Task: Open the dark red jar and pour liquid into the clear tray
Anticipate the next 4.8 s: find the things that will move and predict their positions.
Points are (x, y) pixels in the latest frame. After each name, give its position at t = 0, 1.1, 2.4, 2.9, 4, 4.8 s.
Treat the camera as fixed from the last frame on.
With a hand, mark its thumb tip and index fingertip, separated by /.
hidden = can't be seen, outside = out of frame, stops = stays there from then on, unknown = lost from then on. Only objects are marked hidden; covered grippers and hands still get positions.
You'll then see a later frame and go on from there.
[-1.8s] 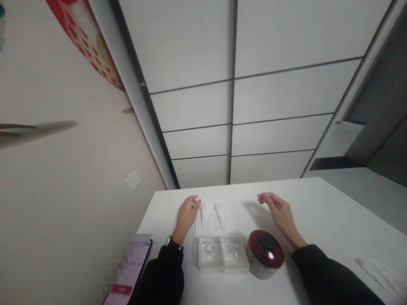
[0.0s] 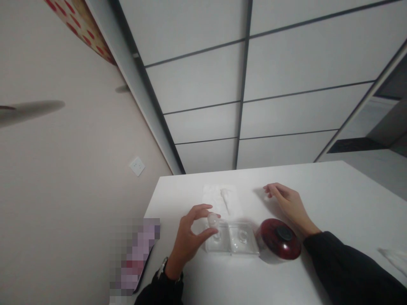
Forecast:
white pump dispenser head: (213, 221) (216, 232) stops
left hand: (219, 228)/(212, 208) (225, 247)/(224, 228) (222, 244)/(222, 227) (220, 245)/(227, 231) (221, 245)/(224, 225) (220, 246)/(225, 227)

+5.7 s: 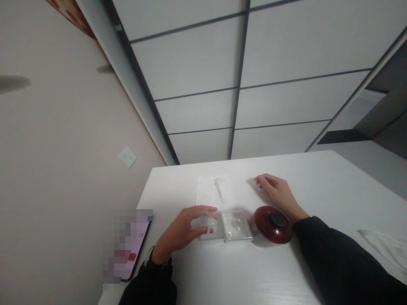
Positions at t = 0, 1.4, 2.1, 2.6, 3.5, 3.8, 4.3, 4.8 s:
white pump dispenser head: (207, 222) (209, 224) (210, 224) (210, 223) hidden hidden (206, 234) (206, 234)
left hand: (215, 230)/(216, 221) (217, 231)/(213, 224) (217, 231)/(206, 223) (217, 232)/(211, 221) (228, 257)/(228, 218) (223, 261)/(227, 221) (220, 197)/(218, 178) (226, 178)/(222, 174)

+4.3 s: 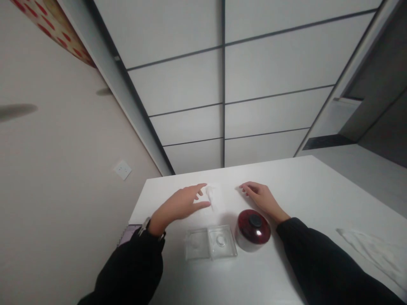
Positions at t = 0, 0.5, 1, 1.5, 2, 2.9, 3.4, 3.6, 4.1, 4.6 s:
white pump dispenser head: (210, 195) (211, 193) (217, 213) (221, 234) (221, 238) stops
left hand: (208, 205)/(207, 186) (216, 186)/(213, 182) (220, 215)/(216, 201) (224, 240)/(222, 229) (223, 251)/(224, 236) (221, 249)/(229, 219) (222, 256)/(229, 211) (221, 250)/(224, 210) (218, 248)/(231, 211) (216, 248)/(230, 209)

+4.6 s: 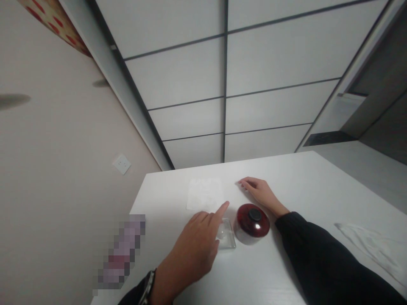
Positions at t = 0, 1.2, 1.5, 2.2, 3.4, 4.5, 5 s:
left hand: (215, 240)/(229, 204) (220, 240)/(225, 210) (219, 241)/(216, 227) (222, 246)/(217, 226) (223, 242)/(215, 225) (224, 242)/(217, 227) (211, 260)/(218, 221)

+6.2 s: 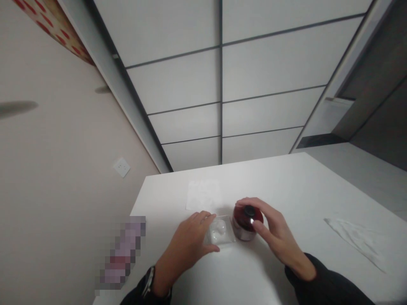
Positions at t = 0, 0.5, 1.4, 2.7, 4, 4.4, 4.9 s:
dark red jar: (247, 221) (248, 222) (248, 222) (249, 223) stops
black jar cap: (249, 210) (251, 211) (251, 212) (252, 212) (254, 213) (254, 213) (261, 214)
right hand: (251, 221)/(239, 208) (242, 210)/(243, 205) (246, 215)/(243, 208) (242, 215)/(246, 205) (251, 216)/(247, 208) (252, 217)/(249, 209) (261, 218)/(257, 210)

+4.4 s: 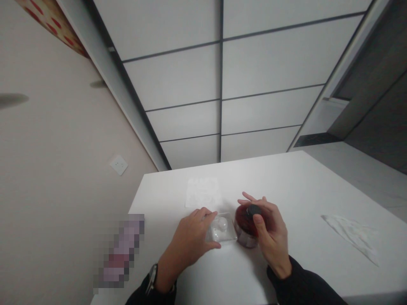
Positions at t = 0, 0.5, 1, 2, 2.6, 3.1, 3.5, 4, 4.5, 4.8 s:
black jar cap: (254, 209) (260, 210) (276, 210) (240, 199) stops
left hand: (215, 250)/(217, 215) (216, 251)/(217, 216) (216, 249)/(217, 215) (221, 260)/(218, 207) (207, 238)/(203, 217) (205, 233)/(206, 228) (205, 237)/(197, 227) (207, 241)/(200, 224) stops
right hand: (252, 214)/(249, 206) (261, 215)/(257, 207) (277, 212)/(269, 205) (238, 203)/(232, 191) (235, 203)/(233, 191) (235, 202)/(233, 194) stops

